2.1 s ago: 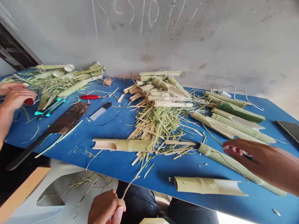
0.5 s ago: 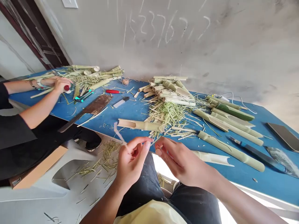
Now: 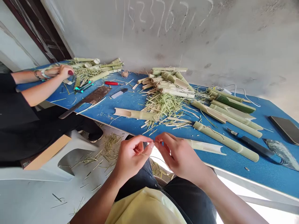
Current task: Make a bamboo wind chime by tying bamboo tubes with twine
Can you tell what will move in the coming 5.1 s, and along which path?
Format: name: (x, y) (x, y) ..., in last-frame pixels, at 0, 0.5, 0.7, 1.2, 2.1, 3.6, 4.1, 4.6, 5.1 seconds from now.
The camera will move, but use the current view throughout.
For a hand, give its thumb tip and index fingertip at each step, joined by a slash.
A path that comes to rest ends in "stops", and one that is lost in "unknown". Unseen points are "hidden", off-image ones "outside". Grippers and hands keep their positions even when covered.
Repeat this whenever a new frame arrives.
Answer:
length of jute twine: (149, 145) (145, 147) (145, 150) (140, 154) (147, 159) (136, 165) (139, 159) (134, 153) (149, 136)
thin folded wire needle: (156, 142) (153, 144) (152, 143) (151, 142) (157, 147) (152, 150) (151, 142) (162, 141) (170, 139)
left hand: (152, 143)/(152, 145) (148, 144)/(148, 147) (149, 145)/(149, 147) (149, 144)/(149, 147) (156, 148)/(157, 149) (147, 144)/(145, 153) (144, 139)/(144, 143) (142, 144)/(145, 134) (145, 137)/(141, 149)
right hand: (157, 144)/(155, 146) (156, 146)/(155, 149) (154, 149)/(152, 151) (154, 146)/(151, 149) (156, 149)/(153, 153) (157, 151)/(155, 157) (157, 147)/(155, 156) (164, 142)/(162, 146) (171, 142)/(170, 145)

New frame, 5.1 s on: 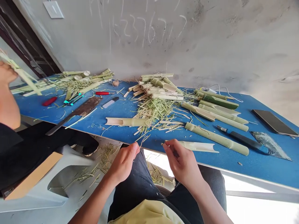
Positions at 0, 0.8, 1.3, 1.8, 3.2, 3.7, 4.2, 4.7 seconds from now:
length of jute twine: (142, 143) (146, 146) (142, 150) (145, 154) (149, 151) (149, 147) (146, 143) (152, 145)
thin folded wire needle: (163, 144) (156, 150) (148, 153) (150, 155) (151, 151) (155, 150) (161, 144) (157, 151)
left hand: (137, 145)/(135, 157) (139, 151)/(137, 162) (141, 145)/(142, 154) (148, 155)/(148, 159) (149, 153)/(148, 158) (143, 146)/(139, 159) (139, 153)/(143, 161) (146, 154)/(149, 162)
right hand: (163, 146)/(164, 150) (159, 152)/(158, 155) (153, 158)/(152, 163) (154, 158)/(151, 162) (151, 154)/(150, 153) (157, 149)/(162, 160) (164, 149)/(157, 142) (156, 156)/(151, 148)

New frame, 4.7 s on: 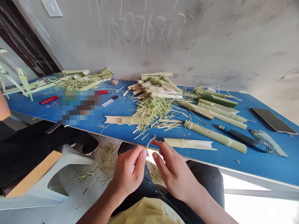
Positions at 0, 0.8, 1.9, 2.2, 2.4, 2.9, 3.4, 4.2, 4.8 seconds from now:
length of jute twine: (150, 142) (148, 159) (157, 166) (159, 172) (158, 176) (144, 168) (138, 155) (153, 161) (151, 162)
thin folded wire needle: (154, 148) (152, 157) (163, 165) (163, 172) (162, 177) (153, 168) (147, 162) (155, 161) (155, 169)
left hand: (144, 151)/(147, 159) (151, 162)/(153, 154) (154, 162)/(146, 174) (154, 167)/(151, 180) (153, 172)/(154, 184) (140, 170)/(141, 177) (127, 158)/(131, 151) (152, 159)/(151, 170) (151, 163)/(149, 173)
right hand: (154, 153)/(149, 145) (154, 157)/(155, 168) (168, 163)/(162, 168) (166, 171)/(163, 183) (161, 173)/(164, 189) unknown

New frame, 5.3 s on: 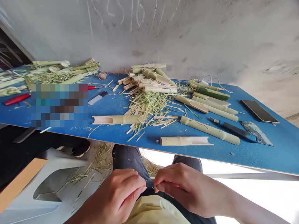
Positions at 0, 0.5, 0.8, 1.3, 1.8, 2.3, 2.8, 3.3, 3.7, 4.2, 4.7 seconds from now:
pale bamboo tube with slanted cut: (185, 141) (185, 141) (185, 141) (185, 141) (185, 141) (185, 141) (181, 141) (189, 148) (193, 153) (196, 152) (196, 152)
length of jute twine: (149, 185) (149, 185) (150, 194) (166, 165) (151, 131) (158, 143) (162, 131) (193, 151) (202, 158) (208, 157) (207, 158)
thin folded wire needle: (155, 186) hidden hidden hidden (185, 122) (180, 128) (179, 132) (227, 167) (255, 180) (254, 172) (255, 179)
left hand: (138, 181)/(143, 194) (137, 182)/(136, 198) (138, 187)/(136, 204) (155, 166)/(160, 174) (136, 133)/(137, 124) (160, 153)/(163, 147) (166, 145)/(163, 139) (182, 155)/(175, 145) (193, 164)/(185, 152) (198, 164)/(189, 153) (198, 164)/(188, 153)
right hand: (160, 185)/(155, 195) (164, 190)/(164, 198) (164, 201)/(169, 208) (179, 151)/(172, 150) (179, 126)/(174, 135) (174, 131)/(170, 137) (175, 137)/(172, 141) (196, 154)/(190, 149) (207, 161)/(201, 157) (216, 160)/(205, 155) (214, 163)/(207, 158)

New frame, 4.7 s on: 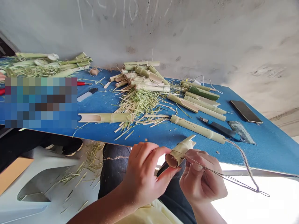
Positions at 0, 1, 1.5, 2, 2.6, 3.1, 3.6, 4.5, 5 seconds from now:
pale bamboo tube with slanted cut: (180, 151) (179, 150) (175, 149) (175, 147) (178, 137) (176, 137) (176, 137) (177, 137) (179, 137)
length of jute twine: (187, 157) (120, 157) (116, 159) (125, 158) (140, 147) (139, 147) (149, 136) (174, 151) (177, 147)
thin folded wire needle: (228, 178) (195, 153) (183, 141) (161, 161) (156, 182) (153, 175) (183, 176) (219, 161) (219, 151)
left hand: (178, 163)/(170, 152) (184, 162)/(172, 150) (163, 155)/(163, 158) (154, 163)/(155, 172) (146, 188)/(146, 197) (145, 182)/(146, 191) (152, 153)/(154, 150) (164, 139)/(162, 128) (167, 144)/(171, 139)
right hand: (193, 162)/(187, 157) (183, 152)/(172, 144) (178, 142)/(167, 145) (184, 138)/(169, 142) (160, 126)/(161, 135) (170, 157)/(164, 152) (169, 165)/(162, 162) (202, 158)/(191, 158) (204, 149)/(191, 149)

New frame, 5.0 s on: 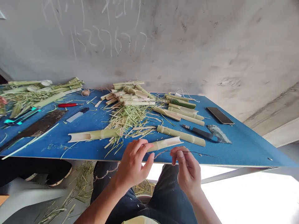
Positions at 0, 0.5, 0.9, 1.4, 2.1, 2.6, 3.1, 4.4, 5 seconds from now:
pale bamboo tube with slanted cut: (161, 145) (164, 143) (165, 143) (161, 144) (159, 143) (160, 142) (167, 145) stops
length of jute twine: (159, 154) (162, 150) (154, 145) (154, 153) (147, 147) (149, 146) (152, 150) (156, 144) (157, 147)
thin folded wire needle: (191, 152) (188, 154) (167, 149) (170, 145) (165, 142) (166, 141) (168, 140) (171, 142) (171, 143)
left hand: (150, 153)/(154, 148) (163, 145)/(162, 150) (152, 132)/(153, 139) (153, 149)/(149, 151) (144, 149)/(145, 153) (146, 143)/(143, 152) (148, 154)/(142, 159) (158, 147)/(158, 152) (158, 149)/(159, 145)
right hand: (179, 152)/(171, 155) (173, 152)/(165, 155) (167, 149)/(159, 152) (167, 145)/(160, 148) (159, 143)/(154, 147) (160, 142)/(155, 145) (162, 141)/(158, 145) (170, 141)/(164, 145) (166, 143)/(160, 147)

